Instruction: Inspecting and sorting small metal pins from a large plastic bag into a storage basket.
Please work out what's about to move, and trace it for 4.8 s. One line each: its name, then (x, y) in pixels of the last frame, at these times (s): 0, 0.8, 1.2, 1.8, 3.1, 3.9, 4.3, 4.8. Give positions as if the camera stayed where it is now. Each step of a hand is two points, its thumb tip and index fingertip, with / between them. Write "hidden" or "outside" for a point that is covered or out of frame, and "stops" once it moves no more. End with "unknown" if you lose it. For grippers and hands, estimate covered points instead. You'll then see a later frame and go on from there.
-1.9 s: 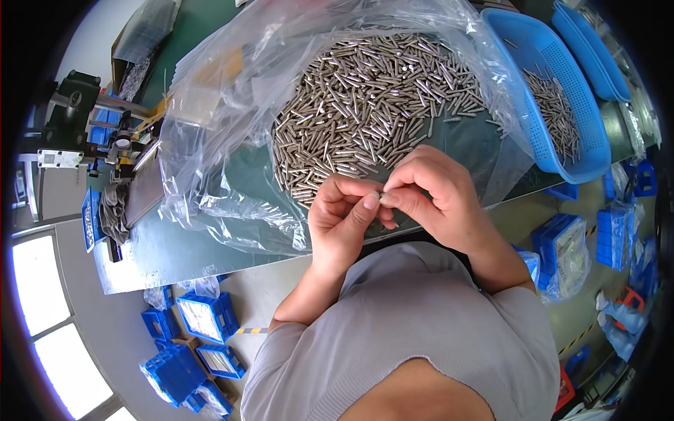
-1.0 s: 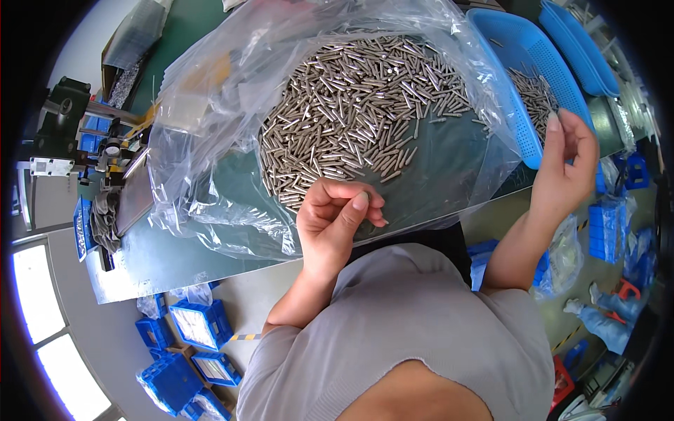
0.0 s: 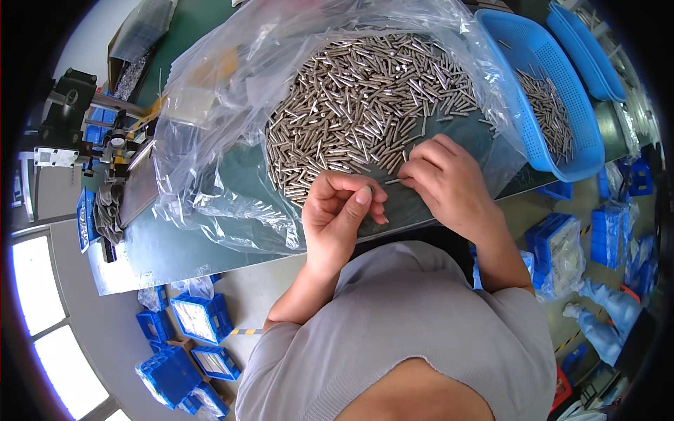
small metal pin: (396, 181) (379, 191) (388, 202) hidden hidden hidden hidden hidden
small metal pin: hidden hidden hidden (415, 156) (378, 193) (567, 121) hidden hidden
small metal pin: hidden hidden hidden hidden hidden hidden (405, 163) (405, 179)
left hand: (364, 191)/(361, 186) (369, 194)/(368, 188) (367, 204)/(367, 198) (369, 198)/(366, 192) stops
right hand: (412, 180)/(410, 171) (383, 192)/(391, 183) (396, 198)/(405, 193) (429, 163)/(427, 150) (386, 191)/(391, 187) (553, 125)/(563, 118) (417, 170)/(417, 157) (417, 173)/(416, 168)

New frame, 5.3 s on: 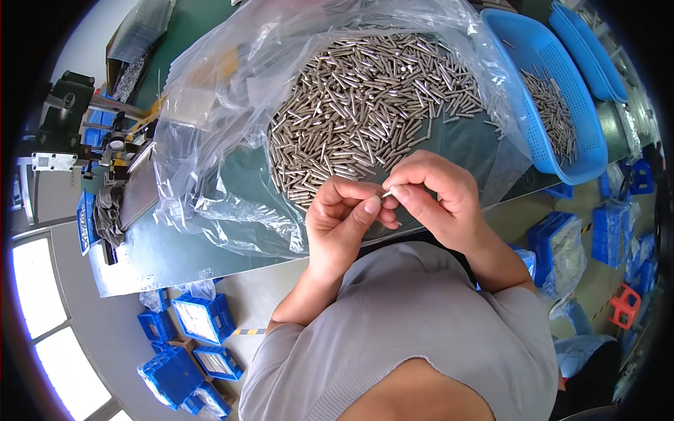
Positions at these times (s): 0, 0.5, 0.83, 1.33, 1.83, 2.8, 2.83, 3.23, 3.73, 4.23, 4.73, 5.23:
small metal pin: hidden hidden (408, 164) (412, 170) (408, 180) (450, 170) (483, 154) hidden hidden hidden hidden hidden
small metal pin: hidden hidden hidden hidden hidden hidden hidden (454, 121) (434, 165) (385, 194) (435, 173) hidden
right hand: (398, 190)/(395, 185) (414, 192)/(416, 185) (578, 120)/(584, 112) (427, 173)/(423, 160) (419, 177)/(430, 169) (467, 170)/(478, 165) (493, 158)/(503, 153) (468, 129)/(466, 116) (443, 164)/(454, 160) (386, 197)/(399, 185) (446, 172)/(461, 167) (439, 146)/(434, 132)

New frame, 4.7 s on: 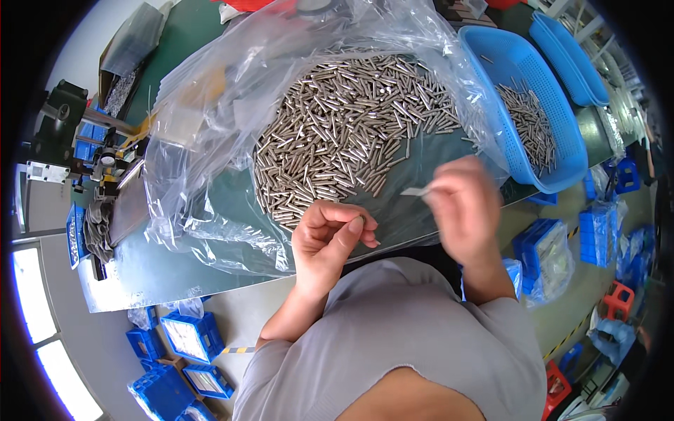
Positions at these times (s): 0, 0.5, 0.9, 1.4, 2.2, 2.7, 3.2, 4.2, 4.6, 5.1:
small metal ring gauge: (362, 219) (365, 217) (366, 218) (364, 213) (363, 217) (366, 207) (353, 218) (250, 246) (251, 251) (281, 244)
small metal pin: hidden hidden (420, 164) (395, 200) (366, 215) (370, 205) hidden hidden hidden hidden
left hand: (355, 223)/(355, 215) (359, 219)/(358, 217) (359, 222)/(358, 217) (360, 215)/(359, 211) (359, 221)/(358, 217) (359, 208)/(359, 207) (346, 220)/(346, 216) (246, 251)/(244, 245) (246, 255)/(244, 250) (277, 247)/(274, 244)
right hand: (425, 190)/(439, 184) (419, 164)/(414, 151) (425, 170)/(428, 161) (405, 200)/(414, 191) (366, 226)/(378, 217) (380, 205)/(381, 200) (511, 156)/(514, 154) (397, 169)/(392, 158) (313, 228)/(292, 214) (338, 199)/(333, 196)

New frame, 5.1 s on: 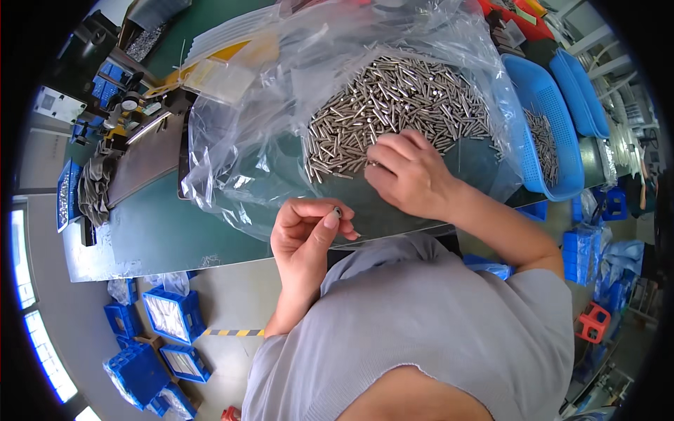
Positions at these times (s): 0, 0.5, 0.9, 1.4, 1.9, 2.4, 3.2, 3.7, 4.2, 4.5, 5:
small metal ring gauge: (337, 212) (375, 183) (401, 164) (408, 169) (408, 173) (407, 172) (409, 186) (417, 183) (412, 184) (407, 170) (408, 172)
small metal pin: hidden hidden hidden hidden (433, 145) (417, 168) (421, 182) (428, 181) (470, 162) hidden hidden
left hand: (333, 214)/(329, 211) (367, 184)/(366, 177) (391, 161)/(399, 157) (398, 165)/(405, 165) (398, 169)/(407, 165) (398, 170)/(402, 168) (404, 185)/(406, 183) (414, 184)/(415, 181) (408, 184)/(407, 185) (399, 172)/(400, 167) unknown
right hand: (382, 179)/(380, 175) (424, 144)/(427, 133) (433, 151)/(435, 140) (436, 145)/(444, 130) (438, 150)/(438, 139) (427, 168)/(429, 161) (422, 184)/(430, 182) (431, 184)/(438, 178) (483, 169)/(491, 163) (540, 138)/(552, 127) (431, 179)/(434, 165)

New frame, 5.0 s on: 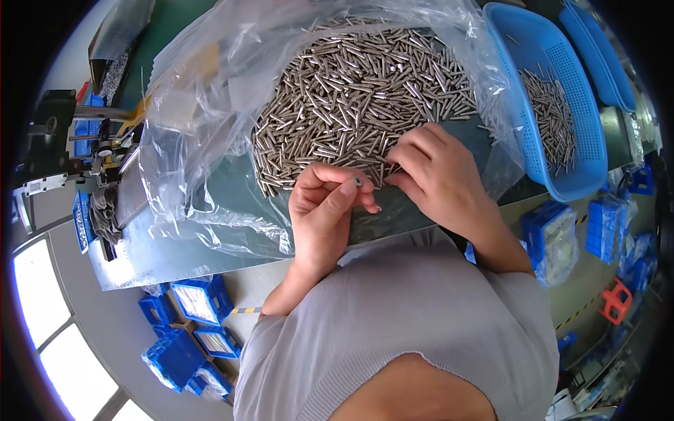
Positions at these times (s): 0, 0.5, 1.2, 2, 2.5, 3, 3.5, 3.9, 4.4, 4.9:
small metal ring gauge: (359, 180) (361, 182) (370, 186) (373, 191) (372, 189) (376, 186) (374, 190) (374, 190) (377, 191) (377, 198)
small metal pin: (391, 171) (406, 170) (403, 166) (382, 190) (382, 180) (381, 186) hidden hidden hidden hidden
small metal pin: hidden hidden hidden hidden hidden hidden hidden (428, 142) (389, 187) (381, 197)
right hand: (400, 175)/(399, 161) (415, 167)/(421, 164) (404, 167)/(404, 148) (390, 185)/(396, 178) (391, 176)/(390, 172) (385, 189)/(389, 184) (573, 121)/(585, 111) (437, 146)/(436, 133) (402, 185)/(412, 177) (383, 199)/(394, 192)

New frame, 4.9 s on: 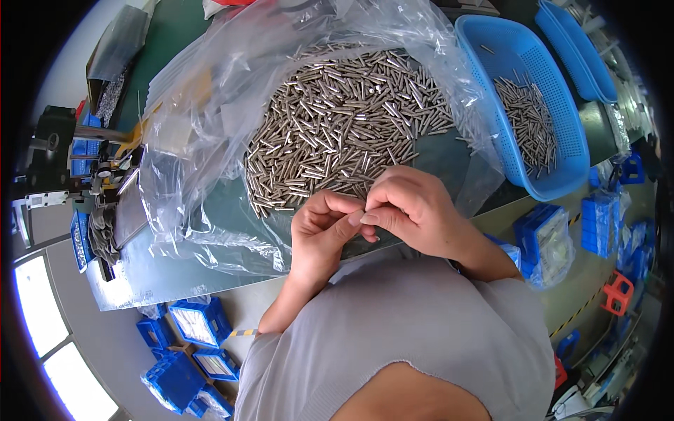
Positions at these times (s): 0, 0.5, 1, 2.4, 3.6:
right hand: (368, 214)/(378, 206) (481, 145)/(488, 136) (414, 169)/(413, 163) (439, 162)/(432, 150) (373, 216)/(377, 208)

